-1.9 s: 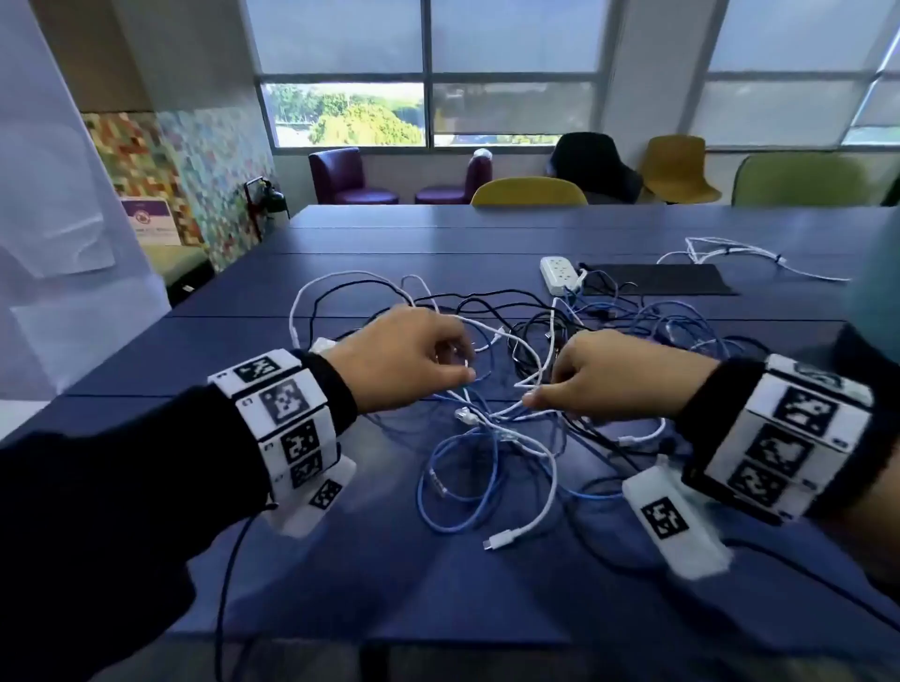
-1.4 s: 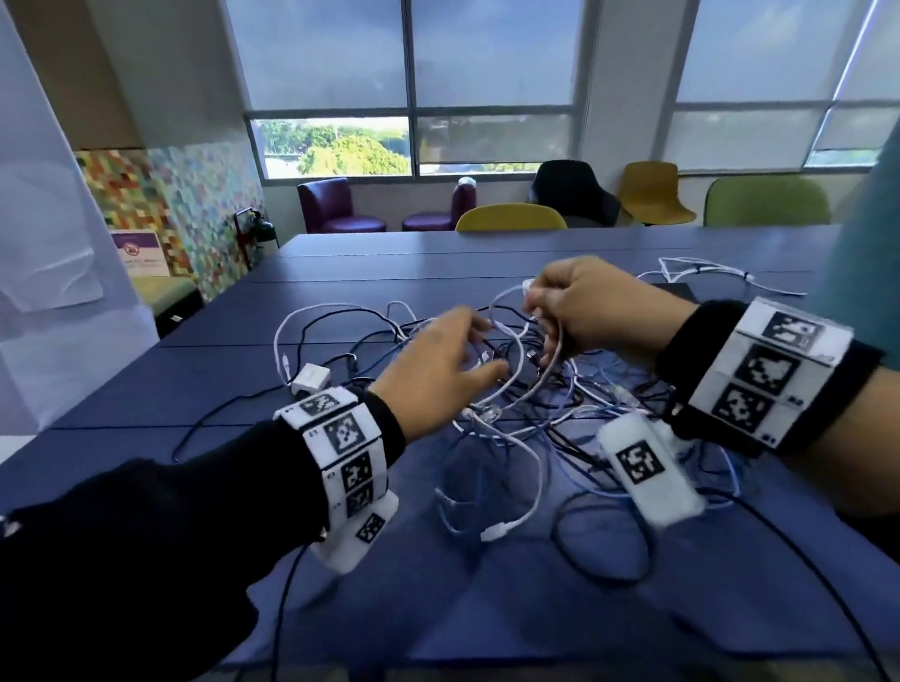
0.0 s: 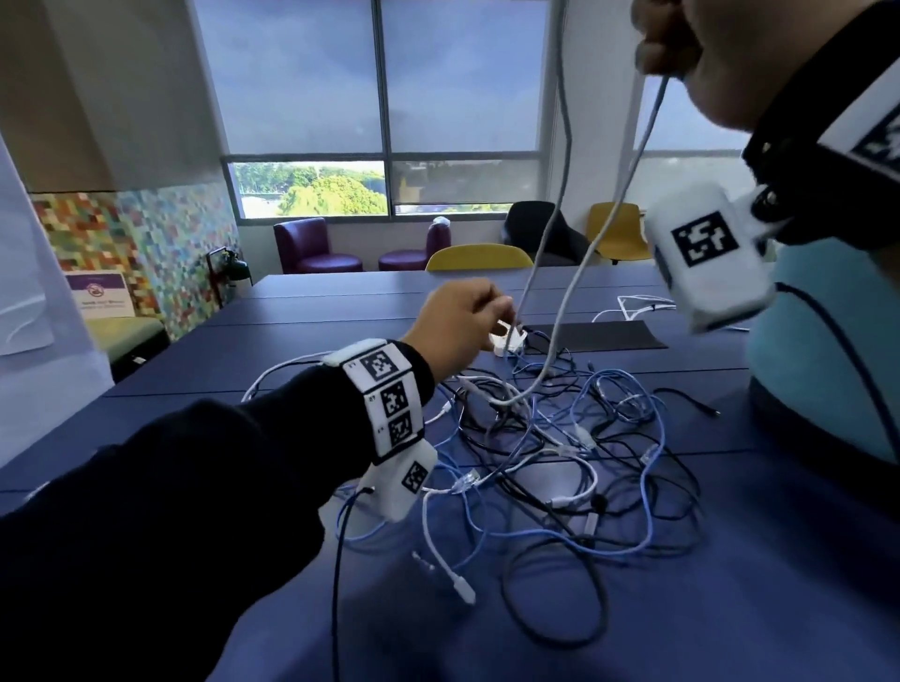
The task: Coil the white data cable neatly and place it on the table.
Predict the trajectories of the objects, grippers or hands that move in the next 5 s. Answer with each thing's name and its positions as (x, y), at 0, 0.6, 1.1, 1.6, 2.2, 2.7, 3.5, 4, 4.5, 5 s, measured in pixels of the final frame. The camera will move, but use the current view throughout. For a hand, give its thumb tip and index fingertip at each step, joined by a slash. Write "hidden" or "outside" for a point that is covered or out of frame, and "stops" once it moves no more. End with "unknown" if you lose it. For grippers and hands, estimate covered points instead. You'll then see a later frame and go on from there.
white data cable: hidden (474, 169) (454, 318) (429, 312) (415, 229) (391, 397) (391, 396) (407, 354) (394, 345) (383, 344)

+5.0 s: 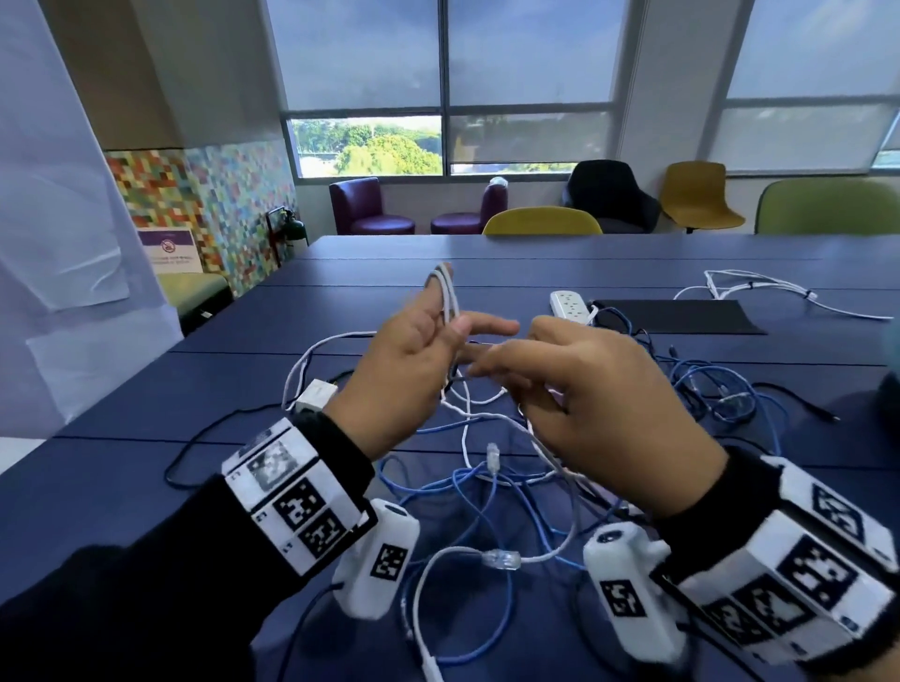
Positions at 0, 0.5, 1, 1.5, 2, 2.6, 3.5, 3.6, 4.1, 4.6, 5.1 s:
white data cable: (450, 321) (498, 336) (462, 305) (454, 323) (490, 312) (516, 341) (512, 374) (506, 367) (508, 384) (497, 384) (490, 367)
left hand: (462, 318)/(456, 258) (498, 342)/(518, 348) (454, 269)/(476, 258) (455, 285)/(468, 266) (512, 322)/(500, 331) (515, 353)/(528, 374) (490, 324)/(460, 354) (480, 322)/(453, 348) (481, 322)/(484, 369) (464, 304)/(474, 348) (472, 299)/(455, 343)
right hand: (505, 377)/(469, 374) (553, 298)/(553, 297) (526, 371)/(508, 318) (510, 373)/(525, 394) (537, 340)/(523, 341) (528, 324)/(527, 336) (523, 305)/(497, 287) (521, 290)/(489, 301) (531, 341)/(493, 334) (496, 329)/(467, 313) (503, 330)/(538, 342)

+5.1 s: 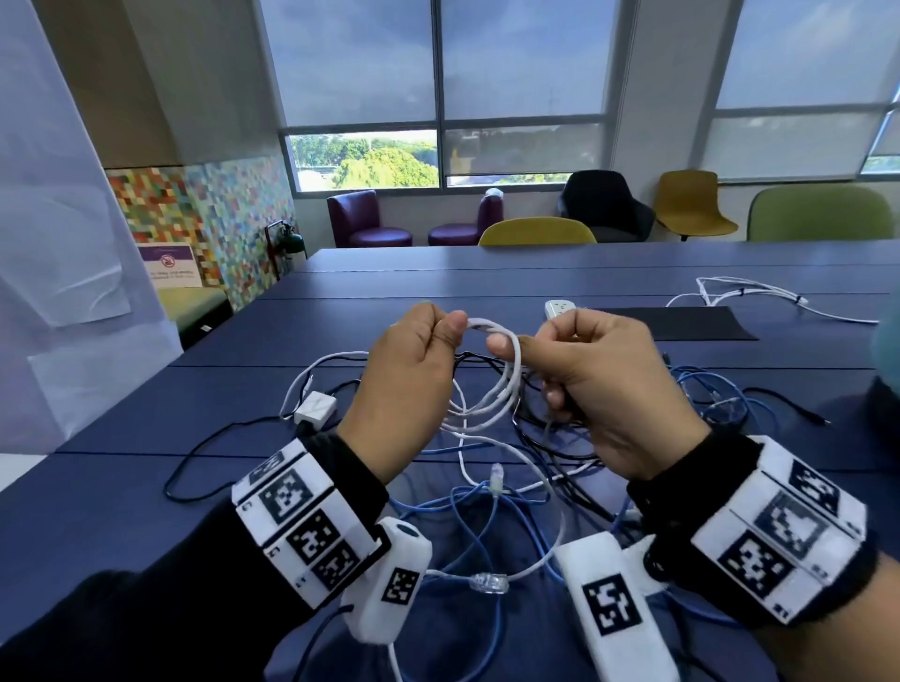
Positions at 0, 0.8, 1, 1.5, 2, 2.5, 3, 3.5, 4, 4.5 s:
white data cable: (481, 377) (452, 380) (465, 374) (471, 372) (488, 368) (489, 371) (435, 348) (438, 343) (459, 350) (451, 354)
left hand: (463, 312)/(448, 354) (421, 315)/(420, 352) (420, 310)/(423, 344) (425, 313)/(440, 345) (438, 328)/(458, 356) (438, 333)/(462, 358) (368, 316)/(392, 338) (389, 333)/(414, 350) (416, 327)/(440, 346) (426, 366)/(447, 370)
right hand: (493, 341)/(527, 352) (516, 349)/(511, 356) (517, 339)/(509, 338) (479, 351)/(479, 355) (509, 334)/(505, 299) (508, 366)/(496, 303) (498, 382)/(513, 396) (489, 349)/(469, 362) (497, 347)/(493, 354) (490, 349)/(485, 349)

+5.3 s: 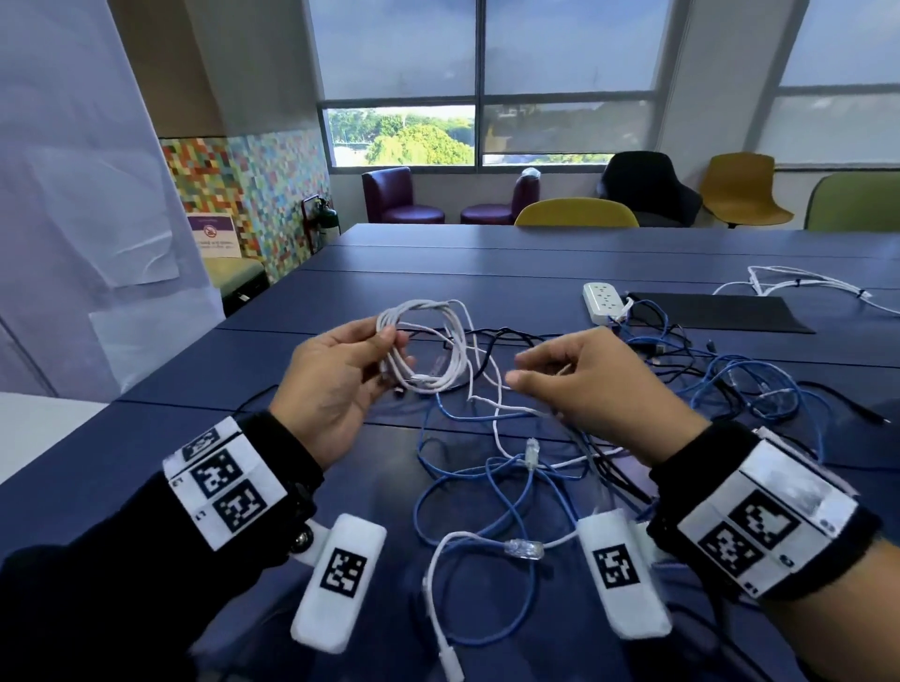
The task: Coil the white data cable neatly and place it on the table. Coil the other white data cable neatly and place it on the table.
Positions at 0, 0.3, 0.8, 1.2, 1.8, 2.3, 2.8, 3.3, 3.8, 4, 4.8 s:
white data cable: (425, 346) (226, 387) (155, 431) (145, 430) stops
white data cable: (562, 373) (505, 410) (508, 383) (517, 313) (559, 161) (586, 197) (539, 287) (549, 256) (544, 283) (551, 278) (530, 275)
left hand: (391, 334)/(403, 327) (199, 376)/(205, 374) (145, 429)/(138, 441) (373, 340)/(372, 312) (431, 293)/(430, 301) (323, 287)/(334, 320) (403, 232)/(422, 250) (317, 242)/(317, 223) (291, 293)/(306, 272) (363, 338)/(374, 345) (506, 236)/(549, 240)
right hand: (503, 375)/(518, 378) (507, 407)/(525, 424) (518, 383)/(533, 400) (526, 304)/(536, 323) (637, 133)/(618, 159) (776, 137)/(757, 139) (609, 253)/(605, 275) (708, 216)/(677, 229) (728, 251)/(700, 262) (717, 209)/(702, 233) (558, 271)/(560, 209)

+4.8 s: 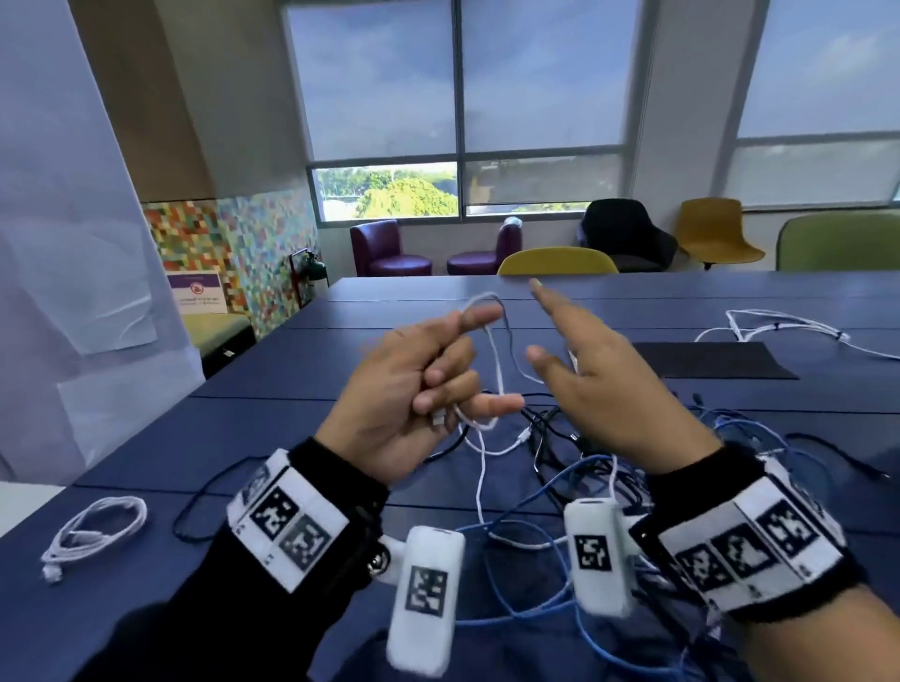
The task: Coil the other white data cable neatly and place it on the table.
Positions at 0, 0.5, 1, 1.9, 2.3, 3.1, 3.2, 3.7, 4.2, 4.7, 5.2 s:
white data cable: (495, 359) (538, 380) (461, 344) (490, 441) (447, 430) (378, 425) (388, 431) (498, 458) (488, 480) (479, 481) (490, 481)
left hand: (470, 316)/(516, 315) (532, 326)/(582, 351) (409, 266)/(452, 264) (486, 436)/(513, 485) (401, 399)/(458, 392) (339, 369)/(350, 373) (367, 379)/(372, 365) (480, 425)/(492, 487) (460, 419)/(429, 474) (446, 430)/(436, 485) (459, 427)/(476, 462)
right hand: (528, 344)/(527, 280) (564, 316)/(541, 326) (506, 404)/(478, 384) (495, 428)/(503, 430) (520, 448)/(548, 461) (479, 470)/(515, 486) (469, 482)/(502, 493) (487, 397)/(479, 404) (506, 391)/(488, 397) (484, 454)/(446, 415) (487, 451)/(466, 442)

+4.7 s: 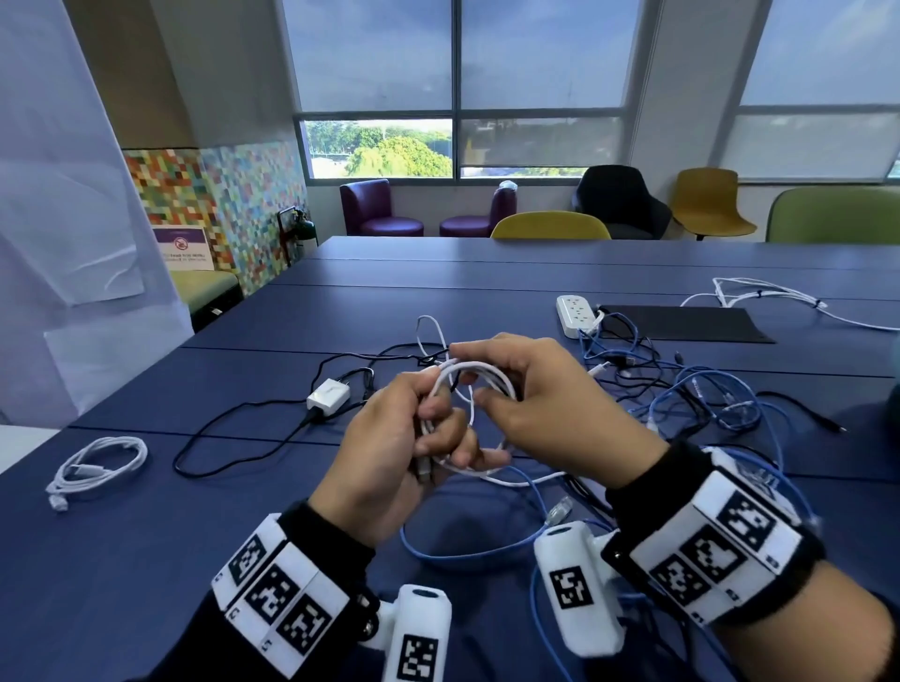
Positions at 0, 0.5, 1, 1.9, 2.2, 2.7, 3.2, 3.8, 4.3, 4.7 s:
white data cable: (471, 415) (481, 415) (480, 417) (450, 403) (437, 410) (457, 408) (445, 395) (466, 404) (479, 416) (459, 411)
left hand: (442, 367)/(432, 413) (454, 364)/(469, 396) (437, 367)/(455, 394) (415, 362)/(428, 391) (400, 368)/(410, 399) (405, 365)/(416, 391) (397, 362)/(422, 380) (420, 385)/(446, 395) (460, 387)/(470, 378) (432, 382)/(438, 377)
right hand: (476, 392)/(441, 355) (479, 390)/(460, 380) (463, 397)/(464, 367) (432, 415)/(460, 405) (469, 427)/(476, 435) (494, 369)/(490, 366) (458, 384)/(453, 394) (489, 369)/(478, 375) (472, 404)/(453, 402) (469, 399)/(479, 380)

